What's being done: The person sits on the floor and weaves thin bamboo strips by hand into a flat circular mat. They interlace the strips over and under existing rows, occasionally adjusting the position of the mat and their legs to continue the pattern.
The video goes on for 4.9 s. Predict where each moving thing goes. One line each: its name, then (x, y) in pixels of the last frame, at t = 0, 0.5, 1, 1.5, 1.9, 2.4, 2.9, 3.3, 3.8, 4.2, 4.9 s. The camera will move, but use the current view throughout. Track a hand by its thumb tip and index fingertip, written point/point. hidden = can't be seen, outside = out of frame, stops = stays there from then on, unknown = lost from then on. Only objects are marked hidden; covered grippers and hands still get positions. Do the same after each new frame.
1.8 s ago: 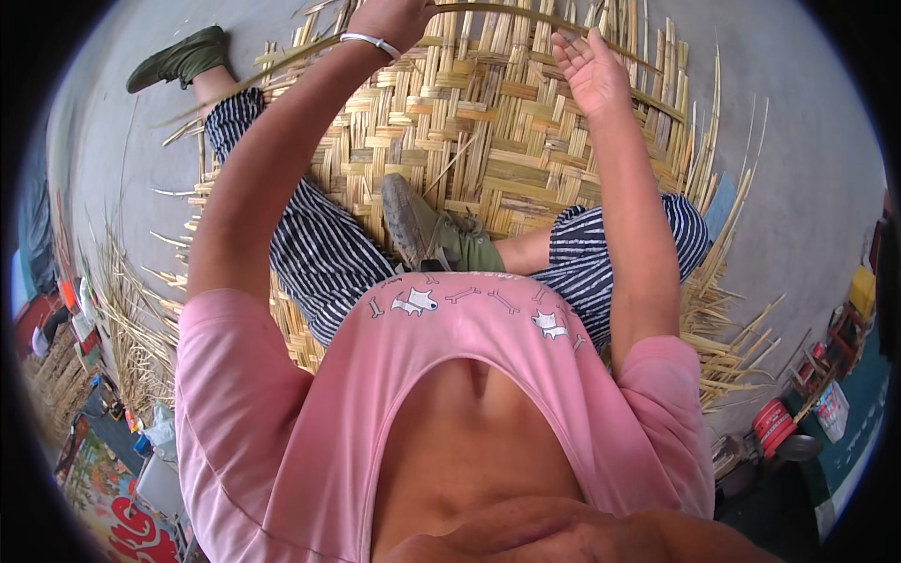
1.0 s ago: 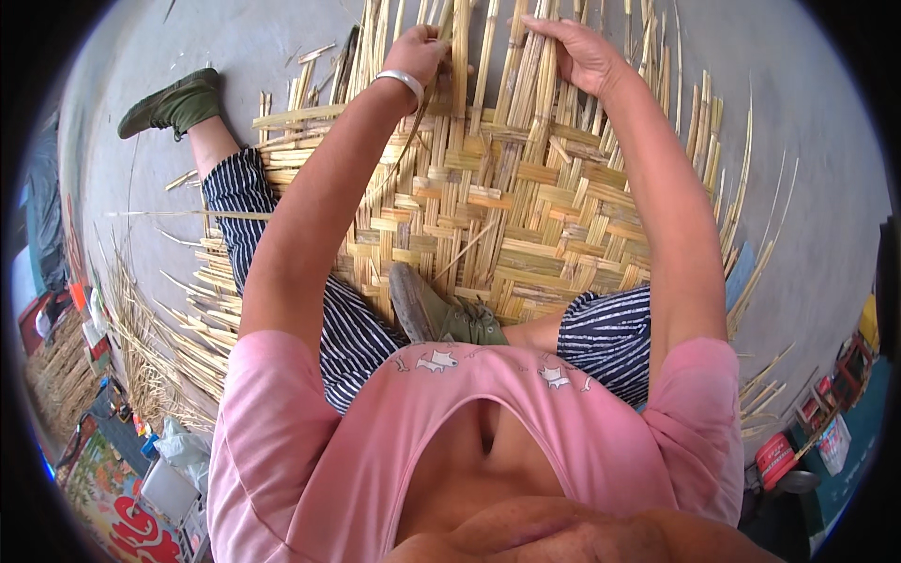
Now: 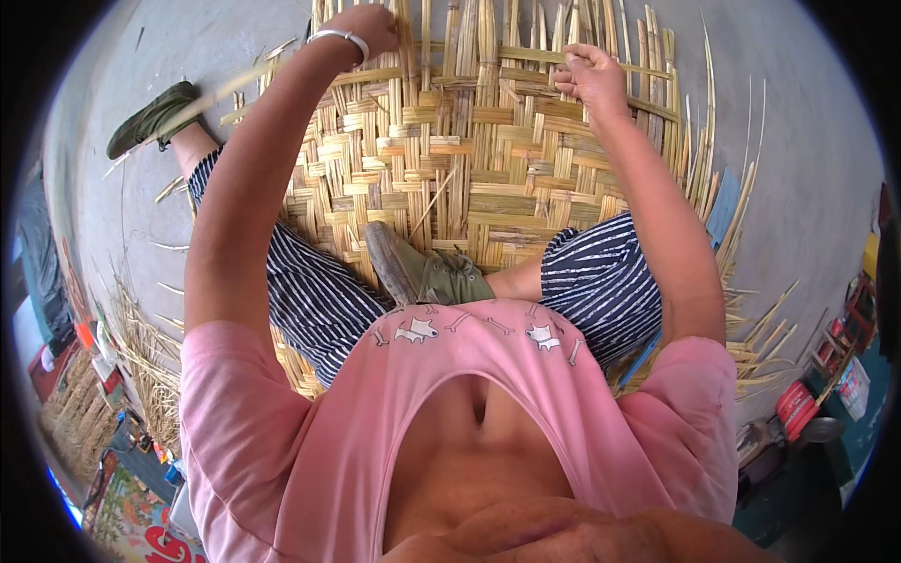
long bamboo strip: (401, 48) (427, 59) (464, 65) (424, 69) (424, 69) (446, 71) (451, 68) (480, 65) (497, 49) (475, 59) (450, 65)
left hand: (389, 39)/(387, 37) (467, 50)/(469, 43) (542, 67)/(519, 60) (534, 53)/(530, 51) (549, 67)/(546, 61) (528, 61)/(524, 55) (529, 74)/(536, 61) (599, 82)/(587, 74) (605, 95)/(592, 78) (614, 84)/(596, 75) (598, 61)/(586, 56)
right hand: (568, 55)/(564, 48) (571, 64)/(565, 57) (609, 51)/(598, 55) (584, 43)/(589, 34) (594, 43)/(587, 37) (623, 79)/(625, 75) (643, 93)/(641, 87) (675, 89)/(672, 93) (655, 61)/(657, 74) (662, 32)/(638, 42) (631, 32)/(624, 32)

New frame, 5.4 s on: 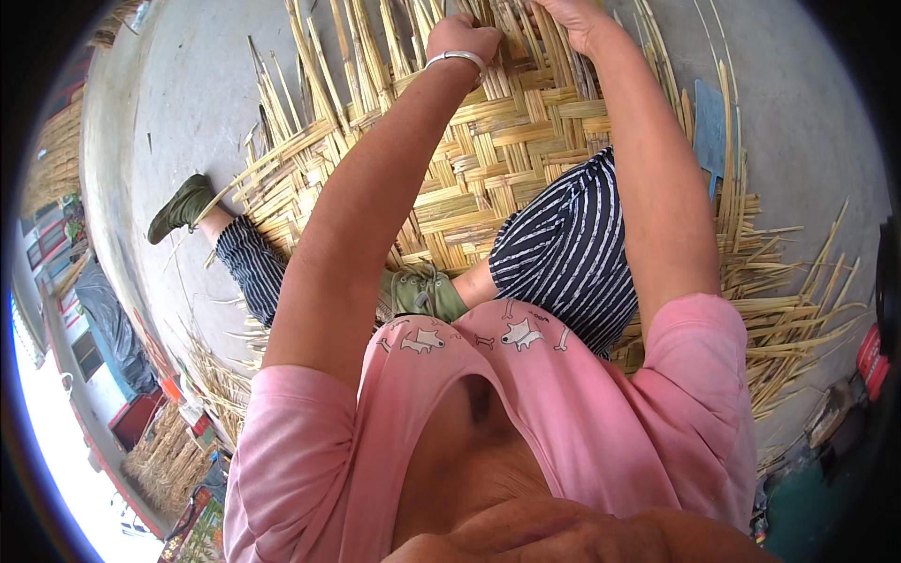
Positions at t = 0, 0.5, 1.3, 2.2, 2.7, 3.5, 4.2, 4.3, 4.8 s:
long bamboo strip: (387, 99) (380, 100) (361, 111) (361, 111) (375, 94) (363, 105) (376, 101) (373, 101) (361, 108)
left hand: (490, 35)/(480, 37) (500, 39)/(497, 38) (503, 91)/(489, 59) (302, 149)/(293, 148) (253, 173)/(244, 176) (264, 175)/(266, 175) (276, 162)/(279, 164) (277, 166)/(279, 165) (232, 192)/(233, 196)
right hand: outside outside (525, 24)/(519, 6) (420, 110)/(404, 79) (380, 156)/(365, 133) (356, 139)/(348, 108) (367, 132)/(360, 104) stops

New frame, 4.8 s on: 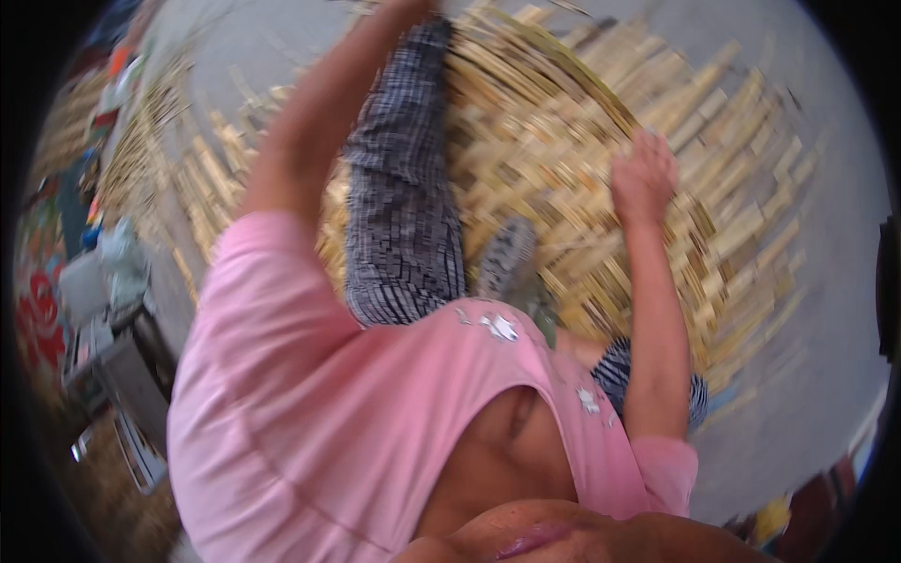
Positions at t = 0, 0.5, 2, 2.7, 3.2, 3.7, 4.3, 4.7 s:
long bamboo strip: (617, 113) (613, 107) (637, 90) (673, 102) (674, 108) (629, 72) (622, 76) (624, 81)
left hand: outside (529, 36)/(533, 49) (622, 82)/(621, 79) (634, 123)/(622, 115) (641, 112)/(631, 110) (634, 112)/(630, 111) (619, 74)/(626, 58) (598, 100)/(583, 84)
right hand: (619, 149)/(639, 129) (628, 143)/(640, 128) (633, 107)/(642, 111) (648, 115)/(654, 124) (654, 118)/(653, 131) (638, 120)/(636, 117) stops

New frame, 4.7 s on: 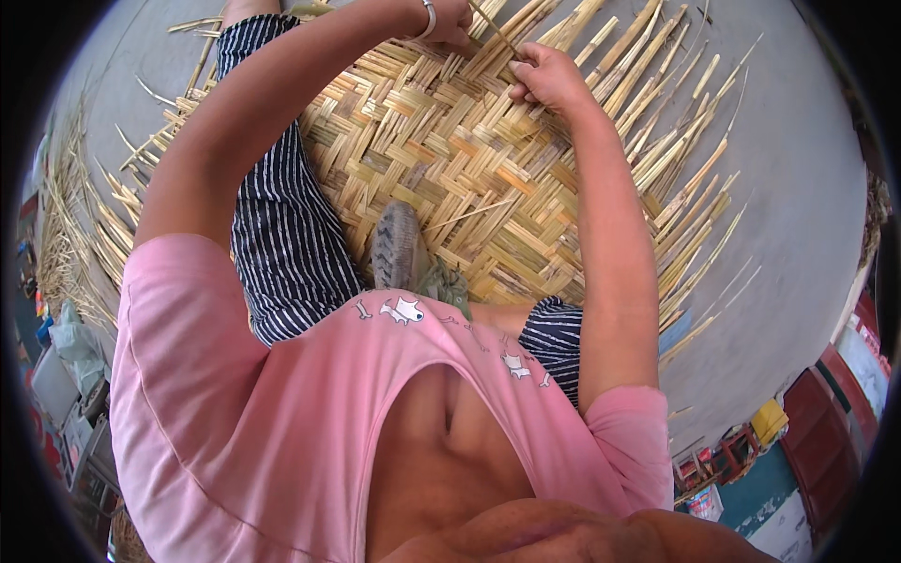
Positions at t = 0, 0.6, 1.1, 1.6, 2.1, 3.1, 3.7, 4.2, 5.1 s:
long bamboo strip: (494, 28) (524, 31) (520, 49) (485, 57) stops
left hand: (468, 55)/(450, 42) (501, 28)/(499, 15) (522, 37)/(520, 35) (479, 35)/(453, 31) (472, 47)/(455, 44) (492, 132)/(501, 104) (490, 130)/(502, 101) (493, 130)/(504, 100) (488, 142)/(494, 125)
right hand: (512, 64)/(510, 63) (523, 55)/(530, 58) (524, 58)/(530, 52) (590, 142)/(598, 123) (575, 150)/(586, 123) (513, 99)/(564, 66) (513, 98)/(568, 67) (516, 98)/(567, 66) (561, 73)/(573, 53)

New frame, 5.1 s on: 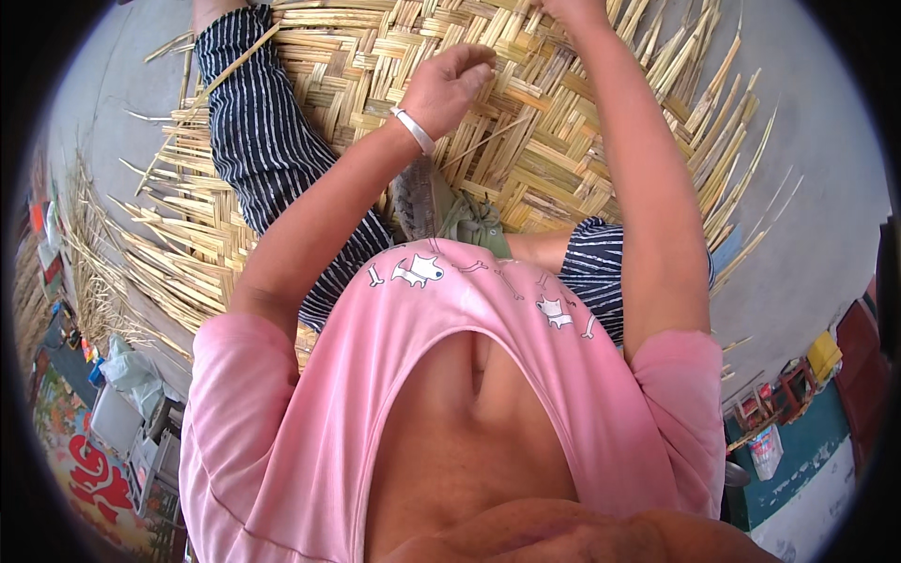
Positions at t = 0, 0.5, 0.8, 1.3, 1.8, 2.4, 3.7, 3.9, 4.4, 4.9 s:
thin bamboo strip piece: (214, 84) (214, 84) (214, 84) (214, 84) (214, 84) (214, 84) (214, 84) (214, 84) (214, 84) (198, 100)
left hand: (486, 67)/(489, 51) (491, 83)/(484, 61) (485, 81)/(480, 66) (485, 84)/(487, 61) (499, 85)/(505, 62) (496, 72)/(495, 45) (570, 50)/(527, 9) (577, 59)/(523, 8) (574, 45)/(521, 8) (285, 58)/(254, 32)
right hand: outside outside (529, 4)/(535, 2) outside (544, 5)/(549, 7) (561, 19)/(564, 6) (598, 17)/(599, 16) (594, 19)/(597, 17) (588, 16)/(609, 4) (587, 68)/(610, 44)

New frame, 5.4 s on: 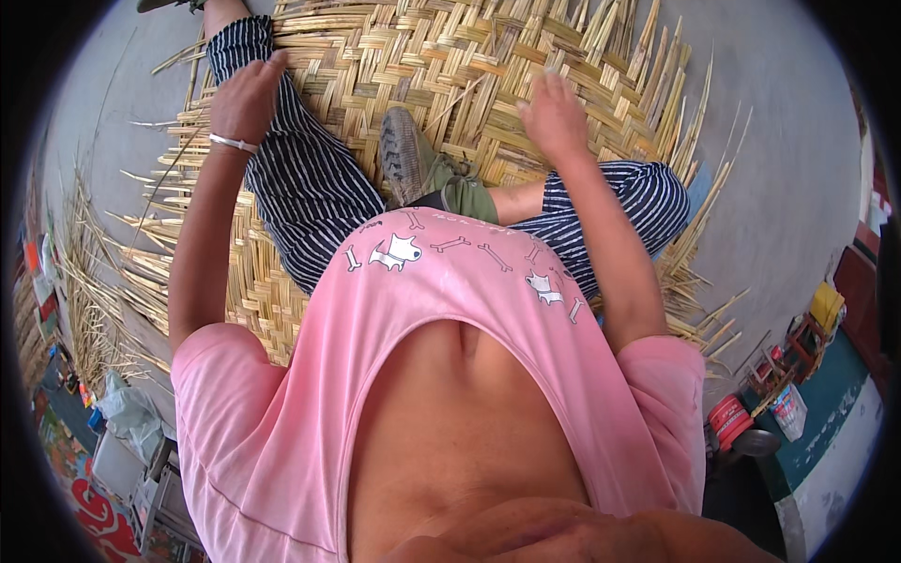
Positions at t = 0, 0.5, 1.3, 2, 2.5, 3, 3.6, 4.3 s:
thin bamboo strip piece: (211, 113) (296, 149) (260, 193) (315, 137) (262, 160) (326, 95) outside outside
left hand: (276, 73)/(286, 57) (427, 176)/(427, 161) (381, 170)/(359, 171) (268, 158)/(252, 170) (214, 193)/(207, 210) (193, 274)/(196, 285) (233, 273)/(239, 276) (336, 17)/(337, 9)
right hand: (518, 101)/(535, 75) (445, 170)/(454, 175) (461, 177)/(467, 173) (529, 147)/(534, 145) (522, 130)/(530, 127) (524, 102)/(531, 99) (529, 83)/(527, 91) (519, 125)/(518, 131)

